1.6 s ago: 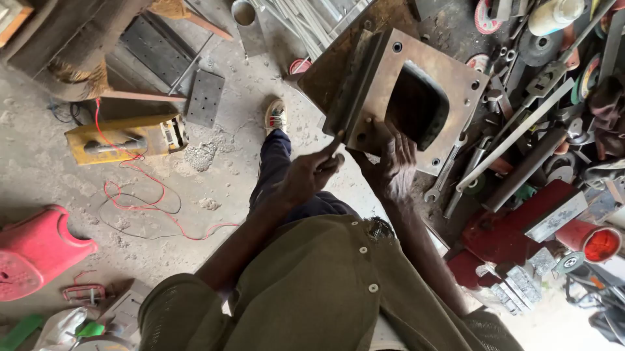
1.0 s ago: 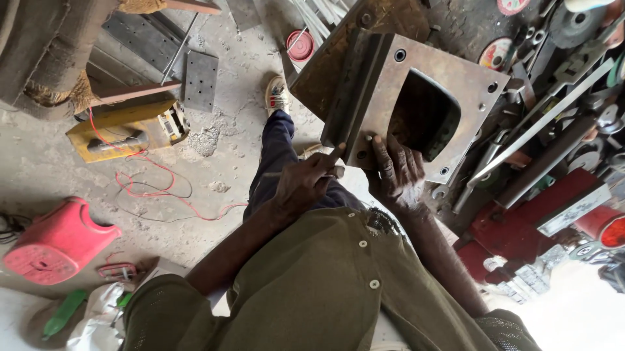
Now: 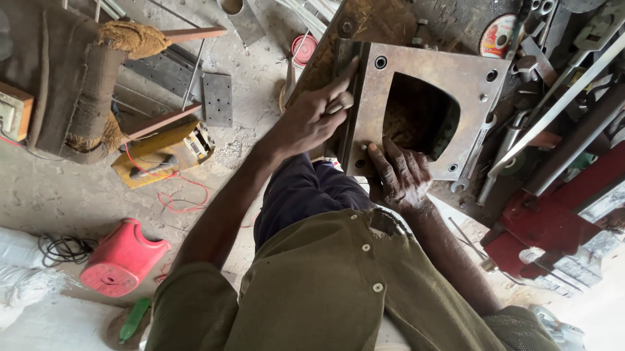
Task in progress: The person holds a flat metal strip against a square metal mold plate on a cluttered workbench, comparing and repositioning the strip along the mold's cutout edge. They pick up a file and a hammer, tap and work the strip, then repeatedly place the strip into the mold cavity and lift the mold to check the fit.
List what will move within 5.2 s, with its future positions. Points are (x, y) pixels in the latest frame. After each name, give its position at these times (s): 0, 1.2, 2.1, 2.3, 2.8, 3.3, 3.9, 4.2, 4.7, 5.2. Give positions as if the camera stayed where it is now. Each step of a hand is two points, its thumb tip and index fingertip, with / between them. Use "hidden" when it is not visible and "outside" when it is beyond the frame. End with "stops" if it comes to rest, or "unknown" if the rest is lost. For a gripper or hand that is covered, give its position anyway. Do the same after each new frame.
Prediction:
square steel mold block with cutout: (420, 110) (420, 110) (427, 127) (421, 117) (403, 118) (393, 130) (377, 148) (388, 121) stops
long threaded bolt: (337, 103) (277, 193) (349, 49) (355, 16) (343, 41) (345, 154) (347, 247) (276, 193) (491, 18) outside
long flat steel strip: (564, 99) (564, 99) (564, 99) (564, 99) (564, 99) (564, 99) (564, 99) (564, 99) (580, 100) (578, 136)
left hand: (345, 111)/(353, 65) (323, 195)/(330, 156) (405, 45)/(406, 23) (389, 23)/(358, 38) (375, 38)/(342, 66) (314, 153)/(304, 171) (356, 238)/(356, 241) (289, 204)/(283, 190) (522, 42)/(618, 17) (497, 14)/(500, 24)
right hand: (366, 165)/(372, 142) (356, 174)/(368, 145) (352, 198)/(396, 158) (445, 211)/(500, 205) (495, 163)/(498, 151) (481, 120)/(492, 103) (370, 98)/(381, 75) (563, 135)/(543, 126) (561, 126)/(588, 135) (552, 178)/(560, 177)

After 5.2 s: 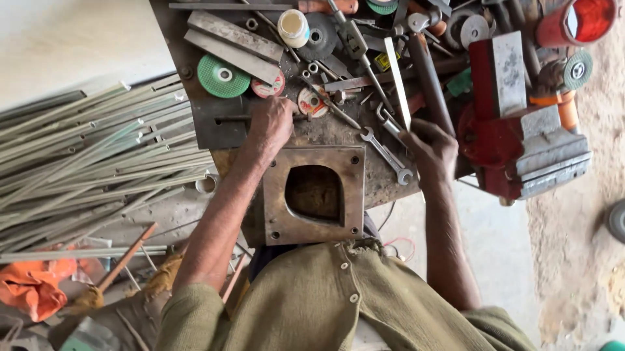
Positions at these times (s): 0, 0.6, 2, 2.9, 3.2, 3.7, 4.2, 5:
long flat steel strip: (399, 90) (366, 105) (324, 133) (312, 107) (318, 126) (279, 130) (273, 135) (271, 133)
left hand: (284, 115)/(293, 113) (290, 142)/(298, 119) (260, 109)/(258, 85) (298, 126)/(302, 134) (307, 131)/(305, 121) (281, 133)/(283, 118) (272, 132)/(270, 124) (267, 129)/(268, 123)
right hand: (405, 136)/(411, 125) (362, 139)/(354, 129) (349, 162)/(345, 130) (359, 127)/(352, 116) (387, 98)/(380, 79) (358, 116)/(356, 114) (345, 128)/(341, 125) (344, 131)/(339, 127)

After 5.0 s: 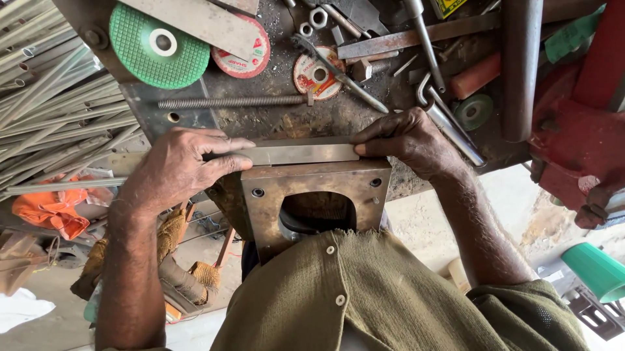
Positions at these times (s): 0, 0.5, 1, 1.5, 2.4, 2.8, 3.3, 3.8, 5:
long flat steel strip: (256, 154) (251, 156) (254, 156) (248, 159) (248, 157) (238, 158) (244, 157) (247, 159) (306, 200)
left hand: (247, 168)/(249, 148) (248, 167)/(248, 150) (248, 164)/(252, 151) (241, 164)/(245, 151) (244, 162)/(248, 150) (244, 161)/(243, 148) (247, 162)/(246, 148) (247, 165)/(249, 153) (275, 222)/(276, 203)
right hand: (364, 151)/(358, 140) (360, 151)/(356, 140) (363, 150)/(359, 141) (364, 151)/(362, 143) (361, 150)/(358, 141) (356, 151)/(350, 141) (359, 155)/(354, 144) (364, 156)/(359, 146) (417, 235)/(413, 207)

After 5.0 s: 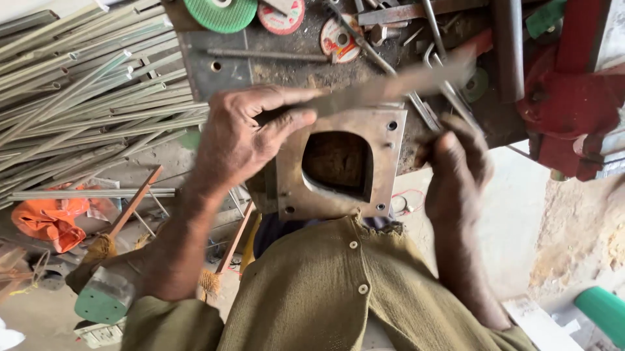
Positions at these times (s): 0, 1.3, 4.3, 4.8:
long flat steel strip: (342, 100) (394, 188) hidden hidden
left hand: (313, 121)/(314, 108) (325, 181)/(319, 164) (326, 128)/(330, 130) (321, 132)/(322, 137)
right hand: (440, 144)/(435, 124) (431, 187)/(436, 185) unknown

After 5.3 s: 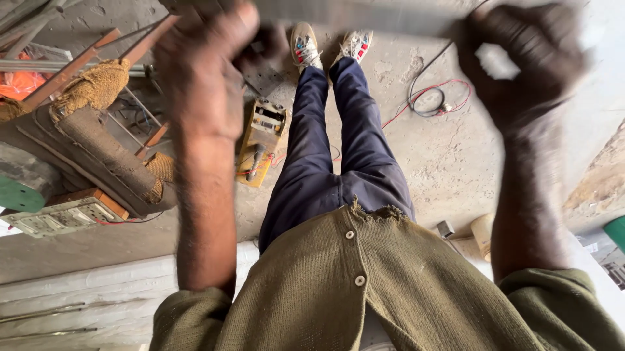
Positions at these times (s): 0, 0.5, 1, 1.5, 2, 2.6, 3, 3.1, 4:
long flat steel strip: (366, 16) (387, 122) outside hidden outside outside outside stops
left hand: (243, 16)/(253, 17) (309, 130)/(311, 116) (236, 156)/(232, 150) (236, 124)/(236, 122) (132, 119)/(140, 107) (186, 127)/(106, 66) (184, 115)/(120, 69) (179, 112)/(122, 67) (172, 112)/(125, 62)

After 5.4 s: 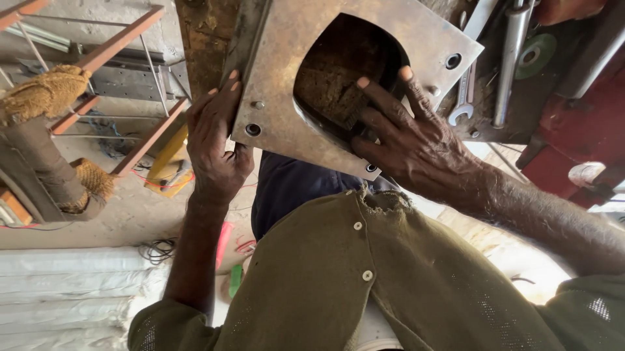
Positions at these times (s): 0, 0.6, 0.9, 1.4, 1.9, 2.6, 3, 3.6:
left hand: (250, 128)/(239, 94) (253, 130)/(233, 90) (251, 124)/(231, 87) (251, 123)/(232, 87) (248, 129)/(227, 81) (262, 124)/(240, 84) (267, 125)/(253, 80) (283, 124)/(269, 79)
right hand: (376, 156)/(360, 143) (413, 146)/(415, 101) (365, 180)/(430, 108) (364, 184)/(420, 106) (360, 181)/(416, 106) (363, 178)/(425, 106) (371, 176)/(429, 102) (391, 174)/(445, 97)

